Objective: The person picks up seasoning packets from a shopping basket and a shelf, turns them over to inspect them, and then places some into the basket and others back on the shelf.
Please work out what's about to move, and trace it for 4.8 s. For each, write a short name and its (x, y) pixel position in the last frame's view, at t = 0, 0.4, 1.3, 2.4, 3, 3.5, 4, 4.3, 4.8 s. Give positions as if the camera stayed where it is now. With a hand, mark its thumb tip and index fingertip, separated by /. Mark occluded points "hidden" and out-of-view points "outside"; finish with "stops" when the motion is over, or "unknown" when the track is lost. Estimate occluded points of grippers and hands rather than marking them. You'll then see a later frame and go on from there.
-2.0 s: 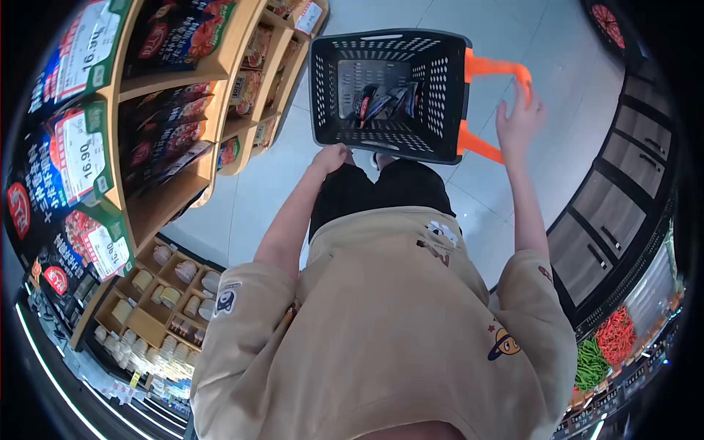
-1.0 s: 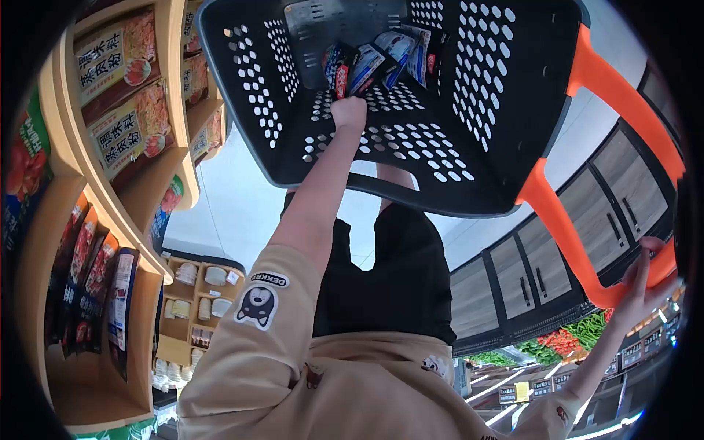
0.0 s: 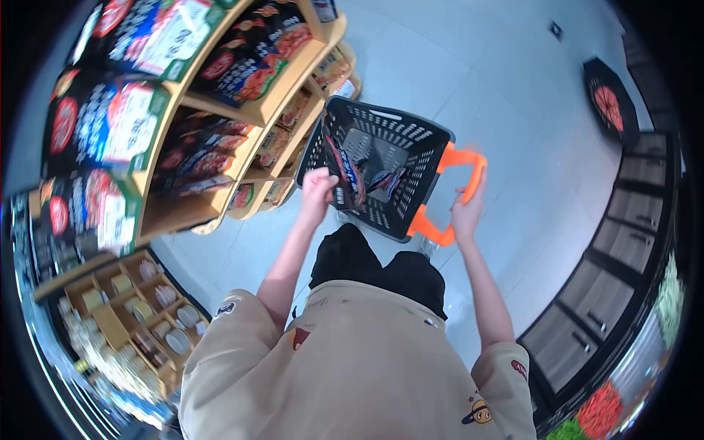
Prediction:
black shopping basket with orange handle: (376, 167) (384, 154) (368, 155) stops
garlic crayfish seasoning packet with orange trim: (345, 170) (361, 239) (410, 102) (356, 169) (307, 305) (252, 294) (117, 267) (59, 247) (78, 212)
left hand: (334, 180)/(334, 185) (273, 277)/(309, 240) (299, 127)/(337, 61) (408, 216)/(383, 212) (327, 348)/(316, 338) (253, 335)/(260, 319) (130, 304)/(130, 301) (74, 288)/(73, 287) (90, 249)/(91, 248)
right hand: (464, 199)/(484, 170) (453, 206)/(486, 187) (481, 149)/(452, 142) (455, 119)/(425, 143) (329, 304)/(326, 300) (267, 293)/(265, 289) (116, 265)/(112, 259) (61, 238)/(57, 234) (79, 206)/(79, 198)

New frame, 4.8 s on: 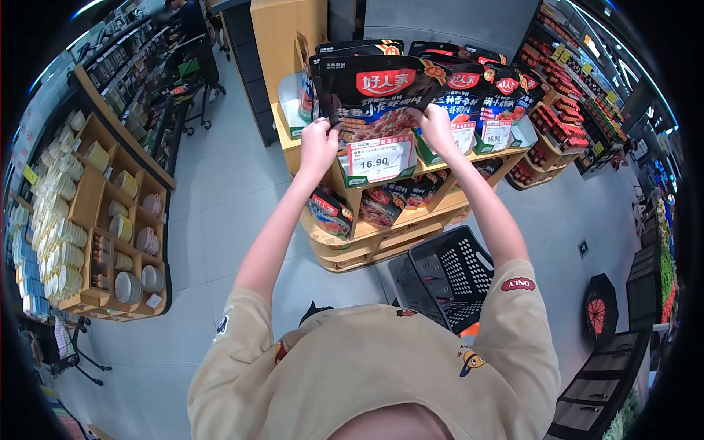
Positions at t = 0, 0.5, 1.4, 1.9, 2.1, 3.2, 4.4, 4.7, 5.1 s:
thirteen-spice seasoning packet with green trim: hidden hidden hidden hidden (432, 300) (432, 300) (506, 271) (518, 255) (490, 243)
left hand: (337, 127)/(334, 129) (334, 130)/(329, 128) (301, 313)/(297, 314) (378, 310)/(379, 311) (415, 309)/(416, 310) (429, 298)/(425, 297) (527, 270)/(520, 273) (562, 228)/(571, 227) unknown
right hand: (412, 110)/(412, 107) (415, 123)/(418, 125) (423, 366)/(419, 366) (439, 394)/(435, 395) (460, 381)/(455, 379) (365, 430)/(360, 430) (561, 300)/(563, 294) (534, 294)/(527, 274) (529, 307)/(514, 283)

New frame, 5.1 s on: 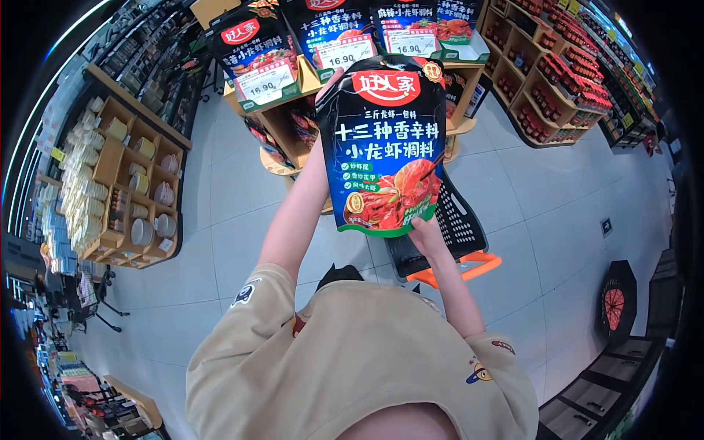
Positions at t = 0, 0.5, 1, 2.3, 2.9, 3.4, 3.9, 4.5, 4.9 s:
thirteen-spice seasoning packet with green trim: (385, 148) (389, 158) (389, 158) (368, 206) (423, 207) (459, 138) (503, 28) (486, 25) (485, 43)
right hand: (411, 220)/(406, 191) (409, 217)/(413, 194) (409, 218)/(413, 196) (418, 255)/(414, 241) (442, 243)/(451, 232) (471, 167)/(472, 160) (494, 36)/(491, 34) (483, 31)/(479, 28) (488, 37)/(485, 37)

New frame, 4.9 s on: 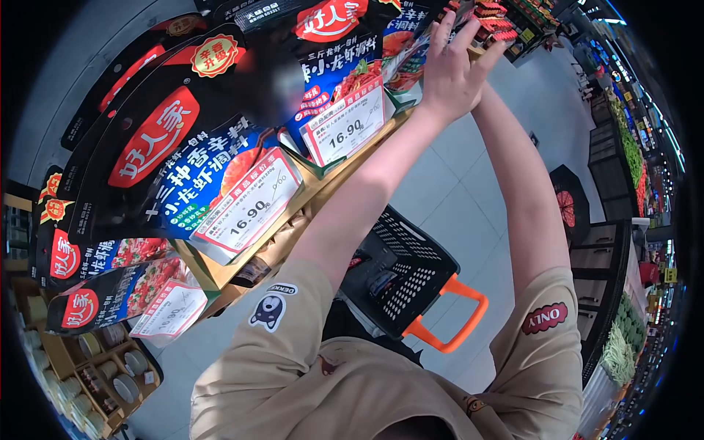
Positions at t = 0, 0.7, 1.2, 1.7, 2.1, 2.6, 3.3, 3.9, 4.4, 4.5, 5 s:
black shopping basket with orange handle: (398, 273) (398, 273) (407, 283) (408, 275) (406, 269) (417, 265) (462, 309) stops
thirteen-spice seasoning packet with green trim: (383, 284) (383, 284) (383, 284) (383, 284) (384, 278) (400, 274) (457, 334) (449, 329) (427, 325) (425, 318) (414, 289)
left hand: (477, 62)/(502, 45) (373, 312)/(369, 309) (387, 327)/(384, 325) (390, 301)/(387, 299) (379, 292)/(375, 292) (392, 283)/(389, 284) (474, 358)/(463, 355) (450, 362)/(442, 351) (412, 346)/(413, 339) (406, 340)/(412, 332) (390, 315)/(391, 305)
right hand: (437, 45)/(431, 43) (485, 202)/(486, 190) (470, 316)/(471, 318) (472, 316)/(470, 315) (470, 316)/(468, 319) (470, 317)/(470, 316) (457, 345)/(453, 326) (467, 335)/(460, 331) (452, 328)/(447, 325) (452, 319)/(445, 318) (439, 288)/(431, 285)

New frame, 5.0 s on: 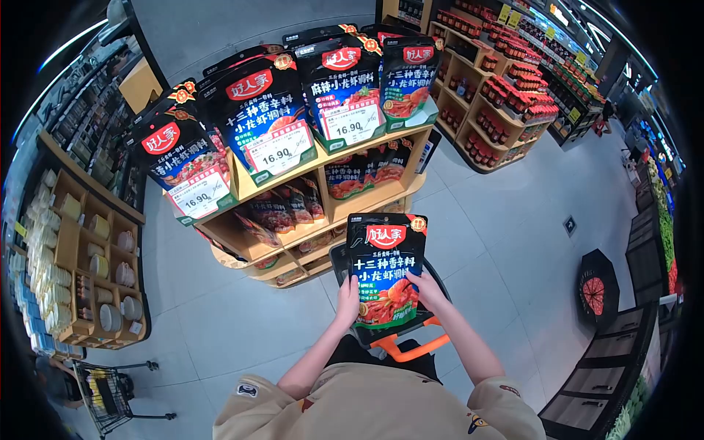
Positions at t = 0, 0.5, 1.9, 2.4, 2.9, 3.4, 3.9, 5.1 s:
black shopping basket with orange handle: (412, 302) (412, 302) (412, 302) (412, 302) (384, 269) (384, 270) (384, 282) (395, 277)
thirteen-spice seasoning packet with green trim: (386, 272) (427, 147) (414, 83) hidden hidden hidden hidden hidden
thirteen-spice seasoning packet with green trim: (361, 285) (361, 285) (361, 285) (361, 285) (361, 285) (361, 285) (362, 283) (235, 332)
left hand: (353, 277)/(360, 275) (402, 164)/(398, 167) (396, 89)/(386, 77) (379, 323)/(378, 321) (370, 302)/(370, 302) (364, 282)/(366, 284) (358, 281)/(361, 286) (218, 330)/(229, 330)
right hand: (407, 273)/(402, 273) (454, 155)/(450, 161) (439, 89)/(446, 82) (445, 299)/(444, 298) (423, 338)/(424, 343) (425, 338)/(425, 341) (426, 337)/(425, 344) (336, 344)/(345, 330)

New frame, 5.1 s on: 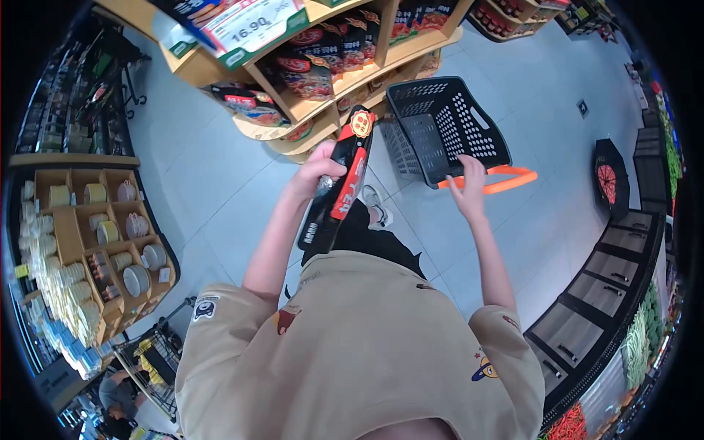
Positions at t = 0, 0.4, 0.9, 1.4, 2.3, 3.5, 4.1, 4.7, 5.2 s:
thirteen-spice seasoning packet with green trim: (341, 181) (280, 205) (204, 217) (148, 159) (125, 130) (105, 35) (123, 24) (135, 23) (94, 55)
left hand: (339, 170)/(353, 168) (229, 157)/(264, 144) (163, 176)/(194, 160) (121, 158)/(142, 145) (134, 165)/(137, 148) (143, 188)/(149, 181) (142, 215)/(149, 209) (144, 211)/(152, 205) (152, 206)/(161, 199)
right hand: (450, 178)/(462, 157) (340, 235)/(333, 189) (258, 252)/(248, 210) (187, 200)/(194, 164) (149, 162)/(157, 142) (113, 19)/(120, 9) outside (151, 21)/(162, 7) (140, 112)/(128, 99)

